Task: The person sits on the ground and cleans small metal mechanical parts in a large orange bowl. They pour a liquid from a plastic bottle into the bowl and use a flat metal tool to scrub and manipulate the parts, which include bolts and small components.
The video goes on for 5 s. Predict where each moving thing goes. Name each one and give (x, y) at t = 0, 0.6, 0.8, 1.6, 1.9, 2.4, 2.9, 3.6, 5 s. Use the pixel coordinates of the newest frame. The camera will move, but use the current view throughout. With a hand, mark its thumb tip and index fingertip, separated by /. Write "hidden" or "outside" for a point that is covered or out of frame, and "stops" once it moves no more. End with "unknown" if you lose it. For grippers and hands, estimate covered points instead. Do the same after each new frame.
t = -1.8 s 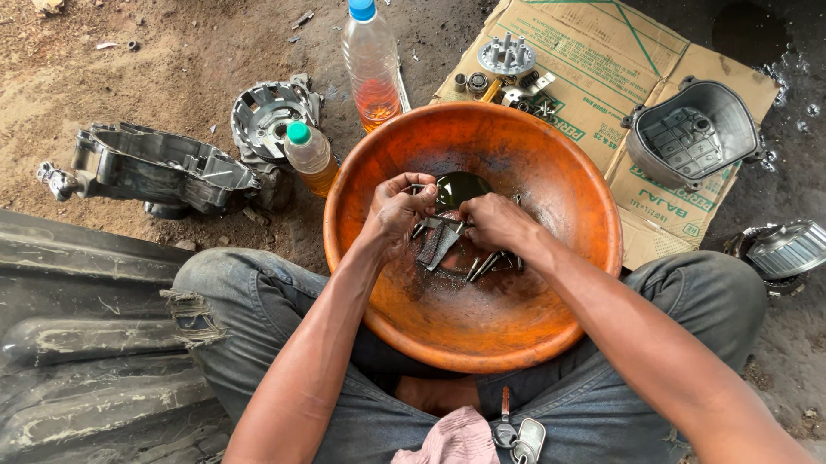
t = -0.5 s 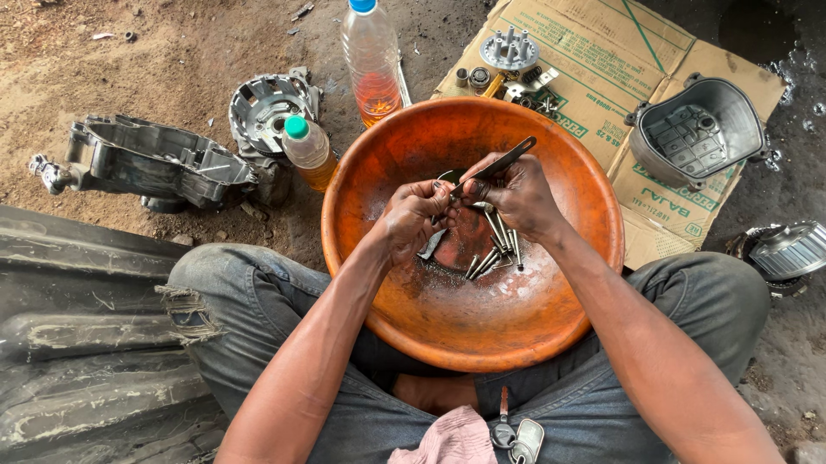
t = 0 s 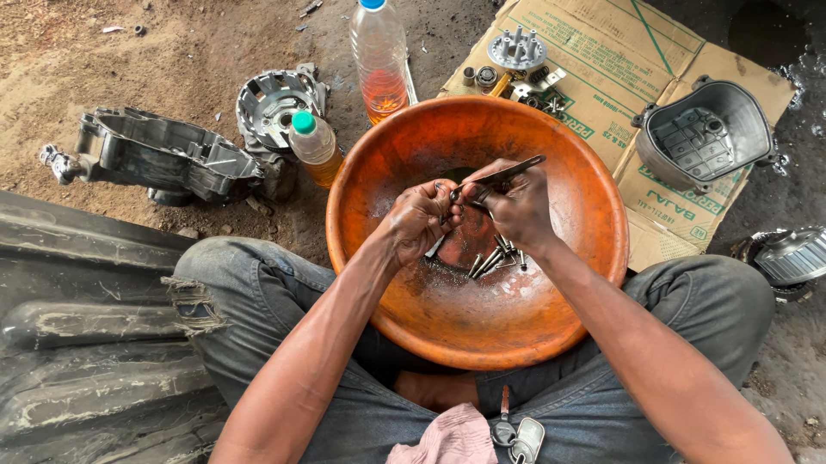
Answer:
flat metal blade: (503, 173) (496, 175) (499, 174) (478, 218) (486, 201) (466, 215) stops
small folded gray scrubbing pad: hidden hidden hidden (482, 193) (482, 193) (480, 190) (486, 173) (455, 213) (468, 196)
bunch of metal bolts: (447, 204) (441, 202) (441, 198) (444, 197) (430, 207) (417, 211) stops
left hand: (451, 198)/(455, 191) (452, 198)/(456, 195) (452, 198)/(458, 195) (446, 191)/(454, 188) (433, 197)/(445, 188) (463, 248)/(465, 248) (462, 218)/(461, 218) (444, 216)/(446, 226) (436, 221)/(447, 206)
right hand: (468, 190)/(465, 186) (468, 195)/(469, 192) (470, 192)/(467, 189) (481, 236)/(482, 228) (495, 206)/(493, 211) (488, 195)/(486, 188) (484, 182)/(480, 173) (467, 224)/(454, 203) (456, 202)/(456, 201)

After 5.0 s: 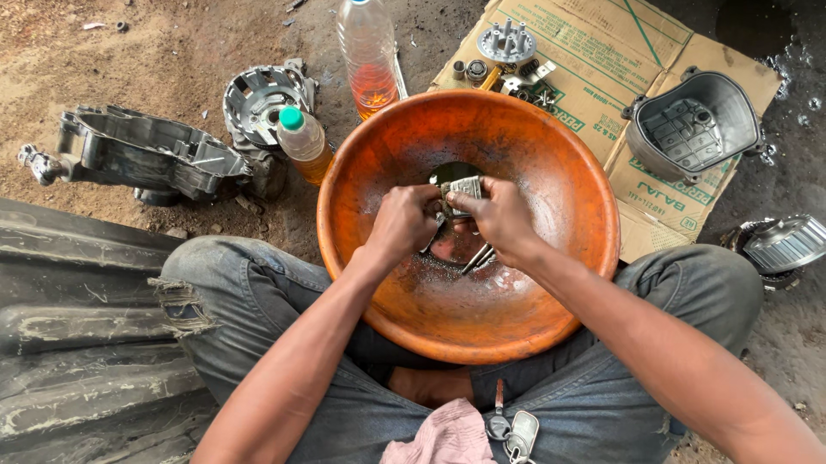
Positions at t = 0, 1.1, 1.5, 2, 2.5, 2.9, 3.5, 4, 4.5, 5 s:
small folded gray scrubbing pad: (462, 192) (488, 185) (485, 183) (486, 180) (469, 188) (502, 177) (455, 197) (446, 214) (447, 235) (454, 225)
bunch of metal bolts: (412, 208) (412, 208) (412, 208) (412, 208) (416, 201) (418, 198) (423, 198) (422, 211) (424, 231) (431, 220)
left hand: (430, 218)/(441, 204) (435, 195)/(438, 196) (432, 190)/(442, 194) (409, 215)/(394, 204) (402, 222)/(400, 222) (408, 225)/(404, 225) (430, 203)/(431, 203) (425, 214)/(429, 217) (430, 229)/(431, 238) (433, 217)/(434, 229)
right hand: (450, 199)/(450, 198) (480, 196)/(491, 174) (479, 197)/(488, 177) (486, 186)/(489, 170) (475, 193)/(470, 175) (492, 185)/(496, 166) (451, 210)/(445, 195) (445, 221)/(439, 205) (441, 239)/(437, 228) (453, 229)/(446, 214)

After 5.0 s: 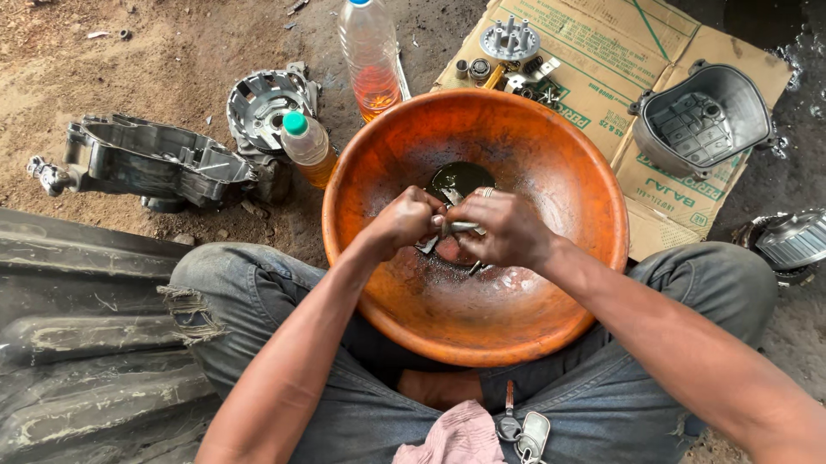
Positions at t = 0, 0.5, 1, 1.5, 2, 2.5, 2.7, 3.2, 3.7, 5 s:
small folded gray scrubbing pad: (462, 227) (458, 242) (495, 191) (470, 198) (473, 216) (471, 199) (473, 205) (517, 171) (508, 174) (474, 203)
bunch of metal bolts: (439, 222) (436, 230) (436, 193) (437, 203) (443, 208) (440, 206) (442, 203) (411, 195) (433, 214) (436, 206)
left hand: (440, 218)/(441, 230) (440, 230)/(444, 240) (442, 193)/(448, 195) (432, 204)/(446, 197) (440, 211)/(449, 202) (436, 210)/(449, 204) (433, 212)/(448, 202) (412, 173)/(420, 170) (441, 189)/(447, 193) (434, 185)/(443, 183)
right hand: (460, 230)/(454, 215) (446, 252)/(448, 235) (479, 188)/(473, 185) (460, 207)/(460, 191) (465, 203)/(459, 208) (459, 204)/(456, 201) (465, 198)/(464, 209) (501, 178)/(517, 168) (494, 185)/(513, 170) (453, 217)/(449, 201)

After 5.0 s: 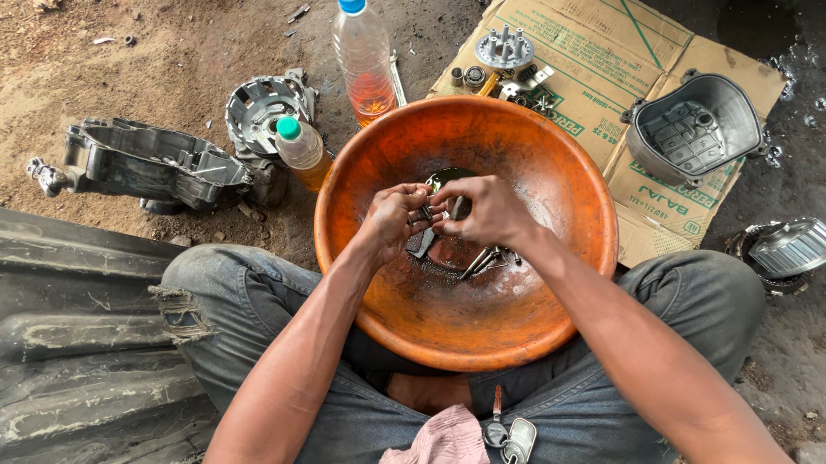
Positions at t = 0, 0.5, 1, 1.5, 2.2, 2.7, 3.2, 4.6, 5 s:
small folded gray scrubbing pad: (460, 208) (455, 207) (463, 203) (474, 186) (460, 210) (470, 200) (494, 183) (461, 220) (464, 208)
bunch of long metal bolts: (480, 262) (480, 262) (480, 262) (480, 262) (480, 262) (480, 262) (477, 267) (430, 225) (438, 214)
left hand: (421, 189)/(431, 187) (381, 157)/(431, 180) (391, 158)/(435, 188) (414, 170)/(440, 197) (436, 211)/(444, 187) (424, 183)/(444, 197) (477, 244)/(470, 248) (441, 227)/(441, 227) (445, 221)/(446, 232)
right hand: (439, 221)/(435, 205) (437, 217)/(435, 203) (443, 219)/(439, 206) (447, 200)/(452, 191) (444, 230)/(445, 217) (442, 213)/(447, 201) (480, 191)/(486, 179) (453, 231)/(442, 216) (450, 225)/(452, 204)

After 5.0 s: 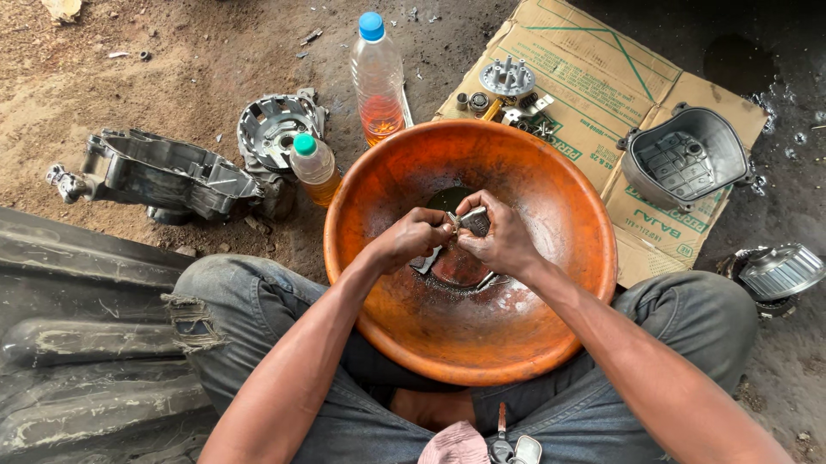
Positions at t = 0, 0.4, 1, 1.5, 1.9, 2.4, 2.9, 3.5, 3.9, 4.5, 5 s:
small folded gray scrubbing pad: (474, 219) (461, 229) (461, 234) (457, 237) (456, 250) (463, 229) (469, 196) (451, 218) (454, 221) (450, 220) (458, 225)
bunch of long metal bolts: (448, 224) (436, 234) (437, 234) (434, 236) (436, 241) (438, 235) (423, 217) stops
left hand: (454, 231)/(453, 242) (430, 237)/(443, 245) (446, 243)/(451, 236) (441, 243)/(439, 242) (442, 246)/(445, 247) (450, 244)/(443, 246) (433, 208)/(441, 219) (426, 209)/(440, 206) (428, 202)/(436, 200) (431, 201)/(441, 194) (424, 195)/(435, 198)
right hand: (459, 236)/(462, 215) (459, 235)/(448, 224) (455, 250)/(448, 221) (446, 248)/(446, 229) (454, 253)/(449, 237) (450, 243)/(451, 221) (495, 208)/(472, 185) (445, 220)/(443, 212) (449, 222)/(451, 209) (447, 221)/(449, 213) (454, 229)/(453, 221)

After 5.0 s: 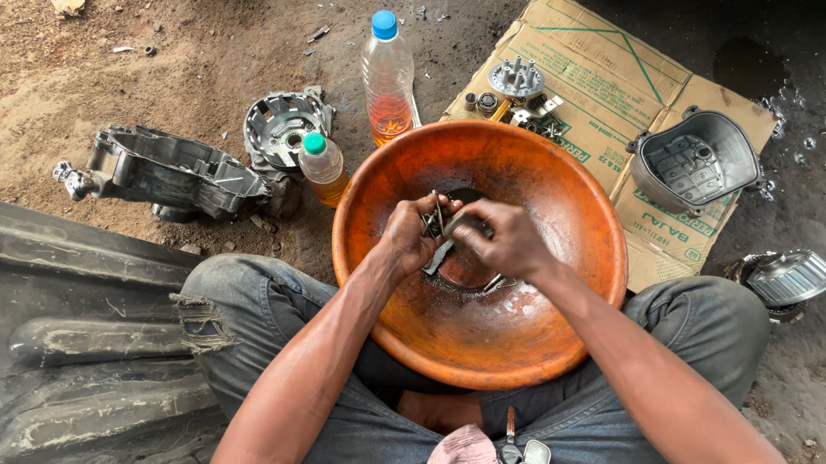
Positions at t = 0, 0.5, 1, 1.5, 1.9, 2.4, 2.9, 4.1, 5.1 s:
small folded gray scrubbing pad: (465, 227) (482, 225) (493, 216) (487, 220) (471, 226) (496, 208) (470, 219) (468, 216) (493, 197)
left hand: (431, 196)/(442, 199) (444, 205)/(455, 201) (448, 213)/(458, 193) (433, 196)/(447, 188) (446, 196)/(451, 190) (438, 188)/(454, 206) (428, 184)/(443, 206) (446, 191)/(463, 203) (482, 248)/(463, 249)
right hand: (461, 230)/(460, 222) (456, 228)/(463, 231) (466, 220)/(466, 218) (462, 223)/(466, 223) (455, 228)/(456, 219) (468, 213)/(467, 212) (449, 224)/(450, 222) (460, 229)/(454, 213) (493, 206)/(487, 190)

